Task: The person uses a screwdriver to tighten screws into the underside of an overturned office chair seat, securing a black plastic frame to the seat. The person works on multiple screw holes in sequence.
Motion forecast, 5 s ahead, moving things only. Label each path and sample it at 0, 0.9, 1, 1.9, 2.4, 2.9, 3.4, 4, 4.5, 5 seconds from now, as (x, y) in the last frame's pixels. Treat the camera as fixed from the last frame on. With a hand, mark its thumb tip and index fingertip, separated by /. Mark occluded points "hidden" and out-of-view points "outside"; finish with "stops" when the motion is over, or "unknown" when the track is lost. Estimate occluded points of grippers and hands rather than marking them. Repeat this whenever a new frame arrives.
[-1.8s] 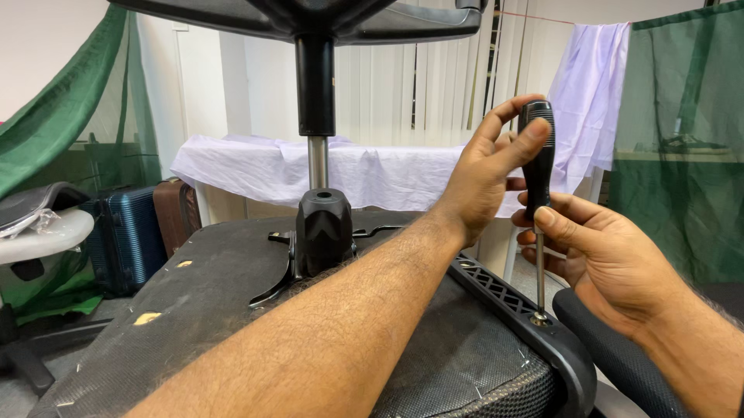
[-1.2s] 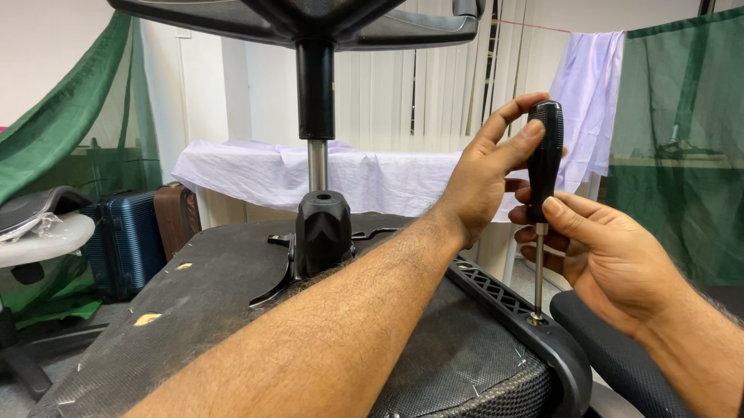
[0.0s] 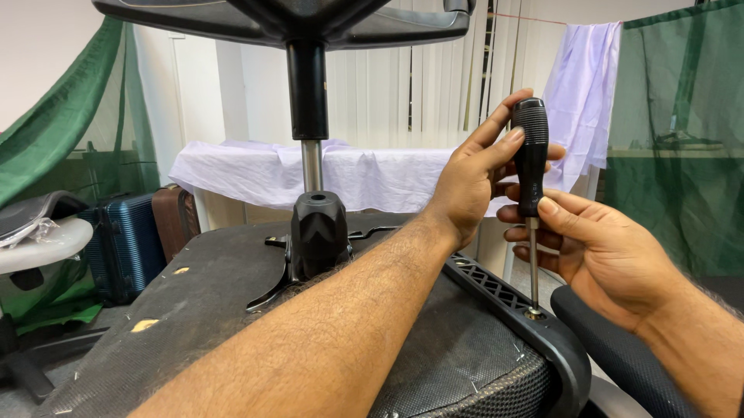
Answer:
left hand: (519, 128)/(533, 90) (539, 138)/(527, 95) (531, 137)/(523, 94) (526, 127)/(526, 93) (537, 146)/(522, 87) (527, 135)/(518, 93) (537, 143)/(522, 91) (538, 145)/(526, 85) (548, 135)/(535, 87) (538, 135)/(536, 127)
right hand: (549, 197)/(513, 197) (548, 200)/(523, 195) (563, 179)/(510, 192) (554, 192)/(516, 196) (564, 187)/(519, 196) (562, 186)/(527, 198) (545, 201)/(522, 198) (548, 192)/(526, 192) (560, 187)/(521, 195) (562, 184)/(515, 197)

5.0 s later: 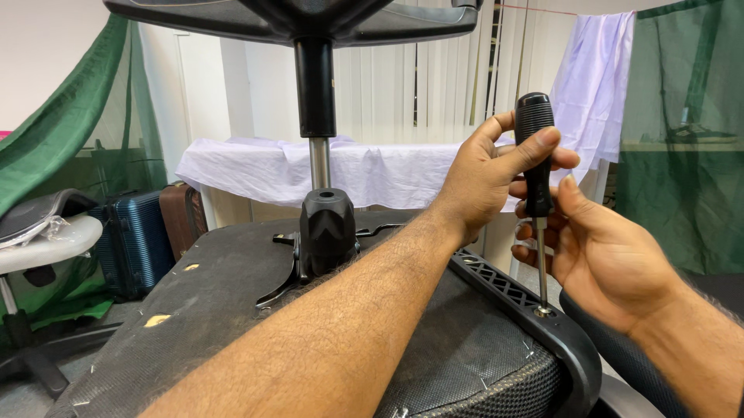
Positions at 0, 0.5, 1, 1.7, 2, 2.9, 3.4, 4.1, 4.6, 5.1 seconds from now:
left hand: (547, 133)/(545, 123) (550, 128)/(528, 107) (518, 125)/(518, 90) (543, 136)/(532, 90) (544, 132)/(525, 95) (542, 135)/(522, 84) (556, 135)/(543, 91) (548, 129)/(530, 94) (536, 122)/(539, 82) (547, 132)/(535, 87)
right hand: (571, 181)/(523, 195) (556, 192)/(531, 196) (559, 189)/(523, 198) (563, 183)/(517, 189) (544, 198)/(522, 196) (572, 178)/(512, 191) (548, 194)/(518, 199) (559, 186)/(513, 193) stops

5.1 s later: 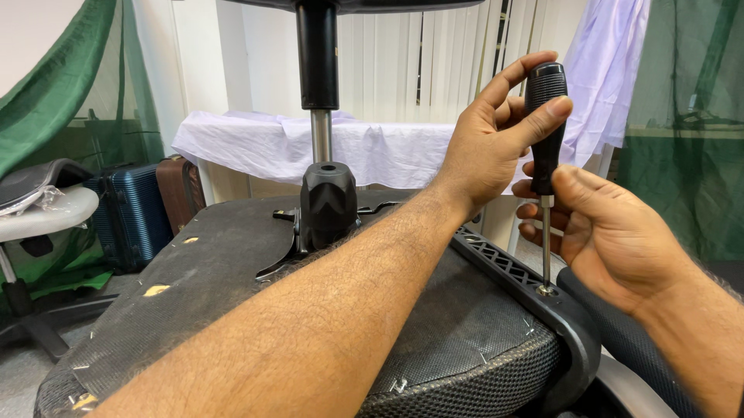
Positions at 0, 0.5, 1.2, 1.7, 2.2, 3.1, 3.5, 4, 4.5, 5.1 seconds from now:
left hand: (561, 108)/(551, 60) (562, 104)/(553, 55) (560, 111)/(549, 56) (550, 101)/(543, 65) (543, 105)/(544, 66) (572, 113)/(562, 56) (553, 103)/(554, 56) (568, 110)/(561, 45) (568, 116)/(557, 53) (566, 128)/(551, 61)
right hand: (569, 166)/(531, 172) (565, 172)/(533, 177) (573, 166)/(528, 170) (558, 174)/(539, 178) (565, 167)/(523, 172) (564, 172)/(540, 174) (573, 170)/(530, 166) (568, 167)/(541, 166) (557, 187)/(547, 176) (557, 175)/(532, 175)

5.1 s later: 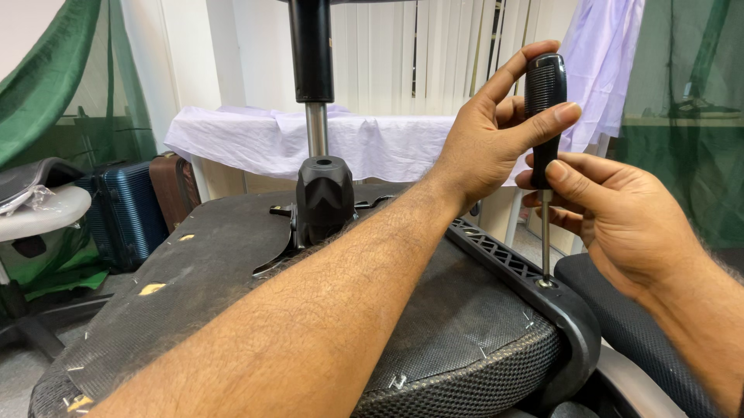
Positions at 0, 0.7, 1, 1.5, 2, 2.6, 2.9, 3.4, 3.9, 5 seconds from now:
left hand: (567, 118)/(551, 49) (581, 108)/(558, 46) (571, 99)/(560, 47) (569, 100)/(550, 55) (569, 104)/(554, 44) (577, 104)/(552, 52) (568, 115)/(546, 55) (535, 108)/(531, 60) (555, 112)/(537, 62) (567, 114)/(555, 50)
right hand: (557, 166)/(532, 167) (552, 165)/(527, 170) (553, 159)/(538, 167) (560, 163)/(531, 168) (575, 152)/(534, 162) (587, 151)/(539, 162) (572, 153)/(534, 162) (562, 158)/(520, 163) (561, 162)/(524, 169) (580, 147)/(532, 164)

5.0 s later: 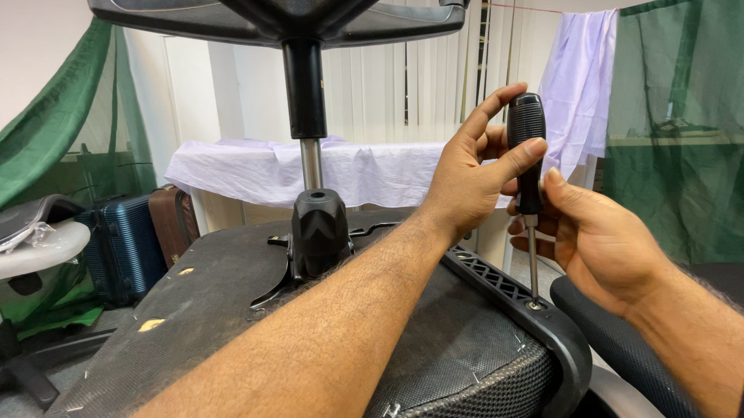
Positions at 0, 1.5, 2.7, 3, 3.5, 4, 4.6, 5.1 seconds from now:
left hand: (540, 146)/(526, 89) (517, 128)/(509, 97) (528, 136)/(513, 92) (515, 133)/(511, 93) (526, 132)/(518, 86) (535, 141)/(517, 88) (531, 137)/(515, 88) (528, 135)/(516, 89)
right hand: (556, 175)/(514, 191) (556, 180)/(513, 189) (531, 198)/(510, 193) (546, 189)/(507, 196) (550, 176)/(505, 187) (539, 191)/(511, 198) (539, 190)/(509, 196) (553, 184)/(508, 192)

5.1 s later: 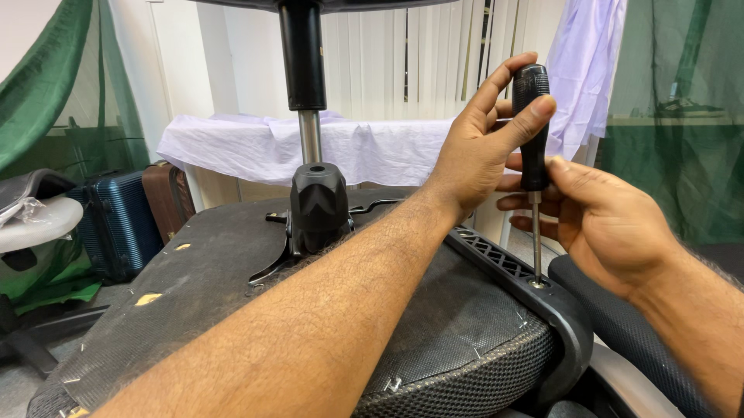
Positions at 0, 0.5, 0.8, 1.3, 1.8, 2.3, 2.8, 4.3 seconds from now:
left hand: (541, 107)/(529, 58) (541, 110)/(532, 59) (554, 114)/(541, 53) (553, 118)/(538, 58) (538, 109)/(523, 59) (544, 123)/(525, 59) (545, 112)/(530, 56) (536, 111)/(533, 64)
right hand: (564, 160)/(516, 168) (540, 179)/(530, 172) (554, 157)/(527, 173) (539, 165)/(514, 178) (562, 156)/(517, 167) (544, 167)/(514, 178) (565, 150)/(518, 165) (540, 178)/(524, 174)

